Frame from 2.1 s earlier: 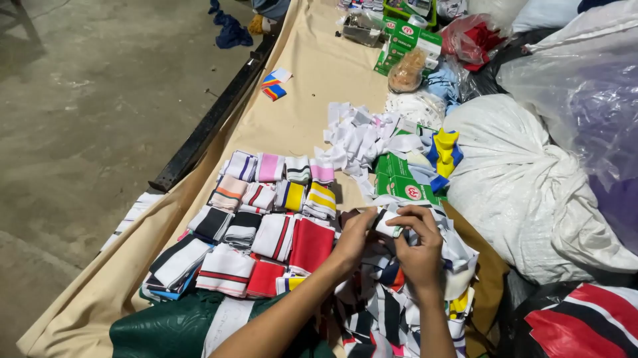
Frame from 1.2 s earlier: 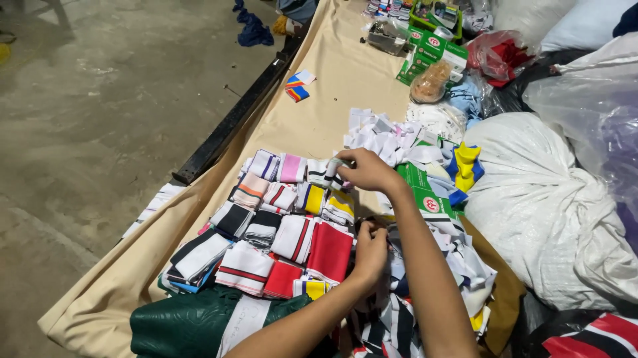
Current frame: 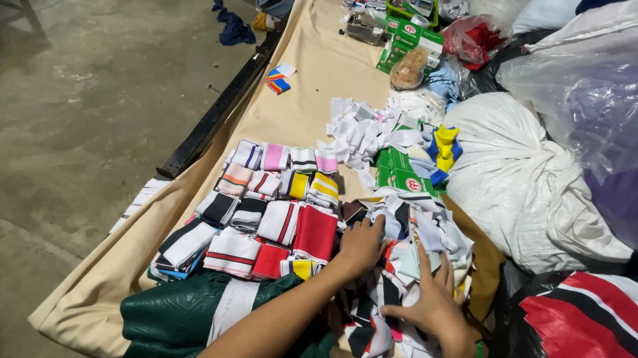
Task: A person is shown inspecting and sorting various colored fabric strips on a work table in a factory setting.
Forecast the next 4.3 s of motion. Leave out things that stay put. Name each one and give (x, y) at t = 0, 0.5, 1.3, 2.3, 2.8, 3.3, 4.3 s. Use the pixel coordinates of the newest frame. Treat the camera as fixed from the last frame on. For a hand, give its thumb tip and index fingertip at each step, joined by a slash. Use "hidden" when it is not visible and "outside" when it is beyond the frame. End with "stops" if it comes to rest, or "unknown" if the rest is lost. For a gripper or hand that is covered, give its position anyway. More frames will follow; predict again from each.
navy, orange and white striped strip: hidden (410, 227) (398, 224) (401, 213) (411, 210) (424, 230) (391, 219)
bunch of loose multicolored fabric strips: (404, 257) (423, 252) (425, 241) (439, 253) (435, 261) stops
left hand: (390, 239)/(381, 222) (421, 238)/(395, 204) (412, 244)/(389, 206) (380, 216)/(386, 207) (401, 242)/(412, 217) (404, 254)/(398, 230) (377, 194)/(385, 222)
right hand: (379, 311)/(421, 241) (418, 264)/(436, 228) (391, 257)/(428, 224) (400, 248)/(427, 238) (415, 247)/(424, 234) (429, 248)/(436, 249) (416, 245)/(425, 241)

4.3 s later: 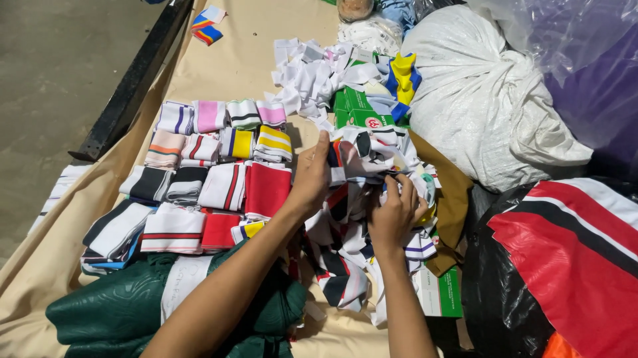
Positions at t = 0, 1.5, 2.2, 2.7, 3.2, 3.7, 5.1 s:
navy, orange and white striped strip: (341, 162) (341, 240) (333, 233) (343, 233) (328, 255) (346, 233) (312, 180)
bunch of loose multicolored fabric strips: (364, 199) (377, 201) (365, 206) stops
left hand: (323, 137)/(337, 167) (367, 162)/(356, 178) (367, 183)/(365, 183) (376, 175)/(365, 204) (373, 164)/(378, 168) (370, 150)/(371, 183) (331, 132)/(323, 87)
right hand: (377, 187)/(387, 180) (347, 211)/(360, 210) (397, 187)/(380, 202) (385, 195)/(378, 206) (324, 243)/(337, 251) (376, 198)/(363, 201) (315, 104)/(315, 128)

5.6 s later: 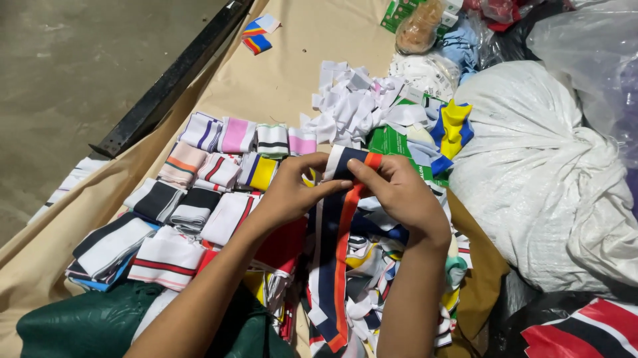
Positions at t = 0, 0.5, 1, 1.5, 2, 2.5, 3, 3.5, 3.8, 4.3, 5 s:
navy, orange and white striped strip: (334, 239) (327, 235) (322, 231) (332, 230) (331, 230) (331, 229) (329, 241) (333, 220) (351, 167) (314, 160) (338, 156)
left hand: (349, 186)/(348, 166) (341, 177)/(340, 159) (320, 163)/(317, 161) (331, 182)/(335, 195) (338, 193)/(339, 200) (336, 193)/(339, 188) (321, 175)/(301, 133) (310, 151)/(320, 134) (329, 182)/(343, 180) (309, 151)/(315, 140) (325, 149)/(343, 168)
right hand: (353, 162)/(350, 186) (350, 165)/(345, 188) (343, 169)/(342, 161) (365, 140)/(359, 151) (363, 137)/(354, 145) (368, 129)/(358, 134) (333, 162)/(335, 150) (349, 156)/(336, 151) (384, 129)/(373, 111) (325, 186)/(324, 184) (344, 153)/(343, 140)

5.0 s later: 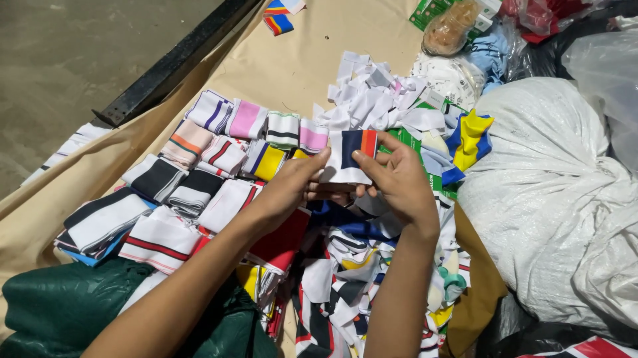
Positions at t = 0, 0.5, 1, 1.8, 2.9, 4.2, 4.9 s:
navy, orange and white striped strip: (349, 157) (341, 177) (332, 178) (323, 209) (323, 188) (316, 170) (307, 162)
left hand: (337, 149)/(353, 170) (332, 168)/(327, 133) (328, 163)/(326, 134) (300, 143)/(281, 106) (316, 153)/(306, 107) (316, 171)/(310, 109) (296, 173)/(298, 133)
right hand: (356, 154)/(356, 140) (356, 151)/(369, 136) (337, 178)/(330, 172) (357, 304)/(351, 303) (328, 173)/(329, 166) (322, 176)/(319, 165) (313, 155)/(316, 144)

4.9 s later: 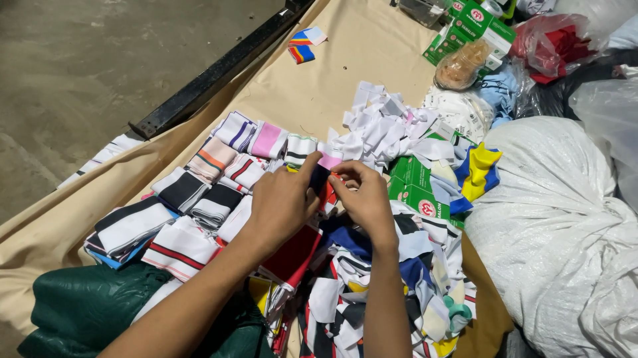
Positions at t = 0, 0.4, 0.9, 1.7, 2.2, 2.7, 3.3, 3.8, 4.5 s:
navy, orange and white striped strip: (322, 183) (319, 190) (320, 190) (311, 163) (293, 161) (299, 182) (302, 185) (305, 179) (310, 168)
left hand: (311, 192)/(316, 155) (307, 202)/(308, 193) (309, 201)/(305, 194) (308, 172)/(308, 169) (281, 149)/(291, 148) (310, 183)/(301, 182) (308, 201)/(306, 177) (300, 199)/(300, 178) (305, 166)/(315, 142)
right hand: (328, 176)/(331, 166) (332, 190)/(338, 214) (319, 191)/(327, 208) (326, 183)/(332, 193) (322, 188)/(324, 198) (323, 179)/(321, 192) (325, 167)/(318, 178) (324, 183)/(326, 196) (337, 154)/(332, 163)

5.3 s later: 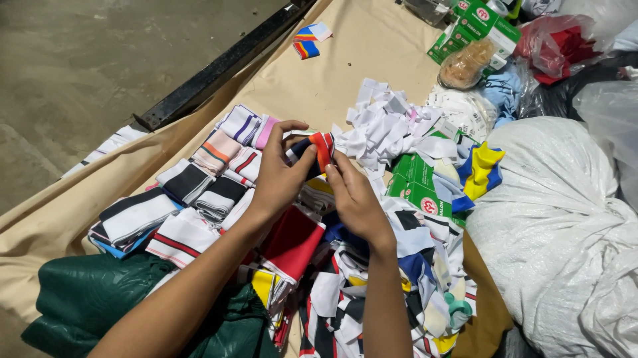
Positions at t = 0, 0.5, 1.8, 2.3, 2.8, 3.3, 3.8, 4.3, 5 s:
navy, orange and white striped strip: (311, 152) (327, 164) (321, 163) (327, 163) (340, 164) (335, 162) (338, 161) (333, 163) (354, 154)
left hand: (312, 146)/(307, 125) (316, 141)/(307, 143) (334, 156)/(324, 143) (326, 153)/(328, 148) (350, 172)/(348, 167) (332, 159)/(332, 144) (320, 172)/(334, 147) (320, 165)/(334, 153) (329, 177)/(333, 167)
right hand: (332, 165)/(319, 146) (340, 156)/(337, 159) (343, 158)/(350, 155) (352, 149)/(349, 147) (347, 159)/(347, 150) (357, 155)/(346, 136) (348, 173)/(341, 151) (347, 167)/(341, 165) (367, 154)/(368, 150)

